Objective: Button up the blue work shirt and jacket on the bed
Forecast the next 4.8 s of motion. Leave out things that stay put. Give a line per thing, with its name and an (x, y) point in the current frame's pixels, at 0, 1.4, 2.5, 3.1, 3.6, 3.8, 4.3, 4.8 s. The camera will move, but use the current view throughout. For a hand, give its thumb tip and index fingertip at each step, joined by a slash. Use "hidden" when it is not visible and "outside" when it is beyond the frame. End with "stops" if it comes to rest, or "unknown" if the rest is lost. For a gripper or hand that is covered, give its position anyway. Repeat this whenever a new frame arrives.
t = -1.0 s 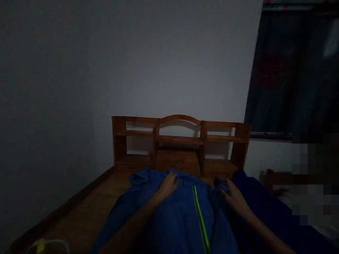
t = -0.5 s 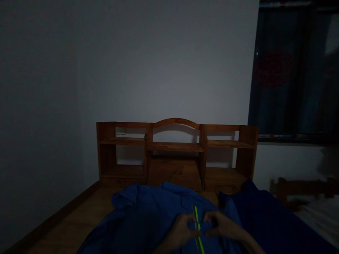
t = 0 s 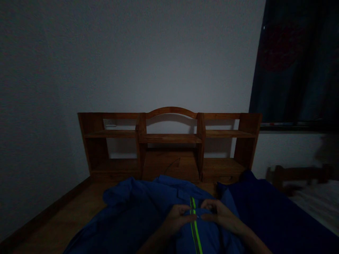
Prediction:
light blue work shirt: (159, 220) (156, 219) (159, 223) (164, 235) outside outside outside outside
left hand: (197, 217)/(197, 216) (197, 220)/(197, 213) (172, 221)/(168, 221) (175, 222)/(175, 221) (176, 224)/(176, 222) (176, 223)/(176, 221) (175, 218)/(176, 216) (175, 216)/(177, 215)
right hand: (203, 218)/(202, 212) (200, 216)/(198, 210) (183, 215)/(180, 202) (180, 222)/(181, 217) (181, 223)/(181, 219) (181, 223)/(181, 219) (181, 221)/(182, 218) (181, 217)/(179, 209)

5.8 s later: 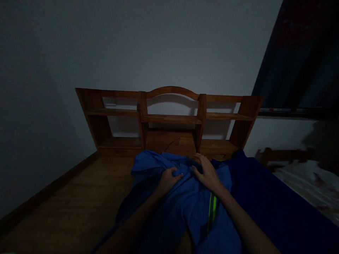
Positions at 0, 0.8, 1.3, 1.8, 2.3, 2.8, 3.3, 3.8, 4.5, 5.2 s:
light blue work shirt: (180, 199) (177, 202) (177, 203) (177, 204) (177, 204) (182, 201) (188, 197) (184, 199) (185, 201) (185, 202)
left hand: (183, 173)/(180, 173) (183, 173)/(183, 173) (184, 175)/(184, 175) (184, 175)/(184, 175) (184, 174)/(184, 173) (183, 170)/(183, 168) (185, 172)/(184, 170) (183, 171)/(183, 169) (185, 174)/(188, 173) (187, 177)/(186, 176)
right hand: (195, 167)/(194, 156) (188, 173)/(187, 172) (188, 174)/(187, 172) (188, 174)/(187, 173) (188, 174)/(188, 172) (193, 169)/(192, 166) (202, 165)/(202, 154) (190, 170)/(188, 164) (189, 174)/(193, 176) (189, 178)/(194, 180)

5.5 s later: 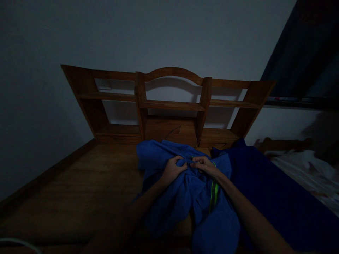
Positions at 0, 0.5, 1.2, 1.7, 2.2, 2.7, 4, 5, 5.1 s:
left hand: (187, 164)/(187, 162) (185, 162)/(186, 162) (185, 161)/(187, 159) (188, 166)/(189, 160) (188, 164)/(185, 163) (188, 166)/(187, 164) (187, 164)/(187, 161) (181, 180)/(185, 176) (182, 192)/(188, 187)
right hand: (191, 165)/(195, 168) (191, 164)/(195, 166) (191, 160)/(195, 163) (206, 153)/(207, 151) (191, 162)/(189, 159) (192, 161)/(193, 162) (191, 165)/(191, 162) unknown

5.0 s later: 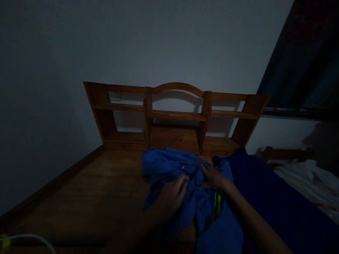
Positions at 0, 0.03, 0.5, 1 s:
light blue work shirt: (192, 192) (192, 192) (169, 177) (71, 146)
left hand: (185, 185)/(189, 181) (187, 197)/(192, 192) (152, 234)/(146, 196) (89, 218)/(76, 195)

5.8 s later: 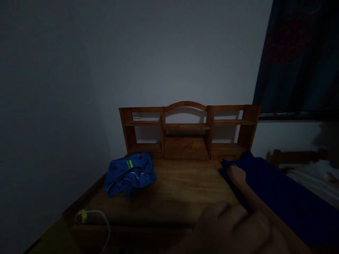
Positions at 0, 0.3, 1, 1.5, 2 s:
dark blue work jacket: (281, 198) (262, 187) (225, 135) (199, 187) (199, 187)
left hand: (249, 236)/(249, 228) (213, 190)/(209, 174) (172, 128)/(174, 123) (149, 194)/(147, 185) (155, 174)/(150, 165)
right hand: (230, 168)/(231, 172) (243, 125)/(241, 126) unknown

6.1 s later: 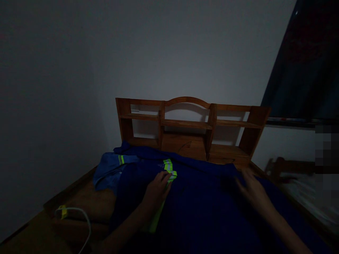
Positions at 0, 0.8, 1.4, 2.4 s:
dark blue work jacket: (204, 205) (194, 196) (195, 189) (197, 199)
left hand: (169, 184)/(172, 175) (156, 164)/(159, 165) (169, 166)/(176, 163) (174, 173)/(176, 172)

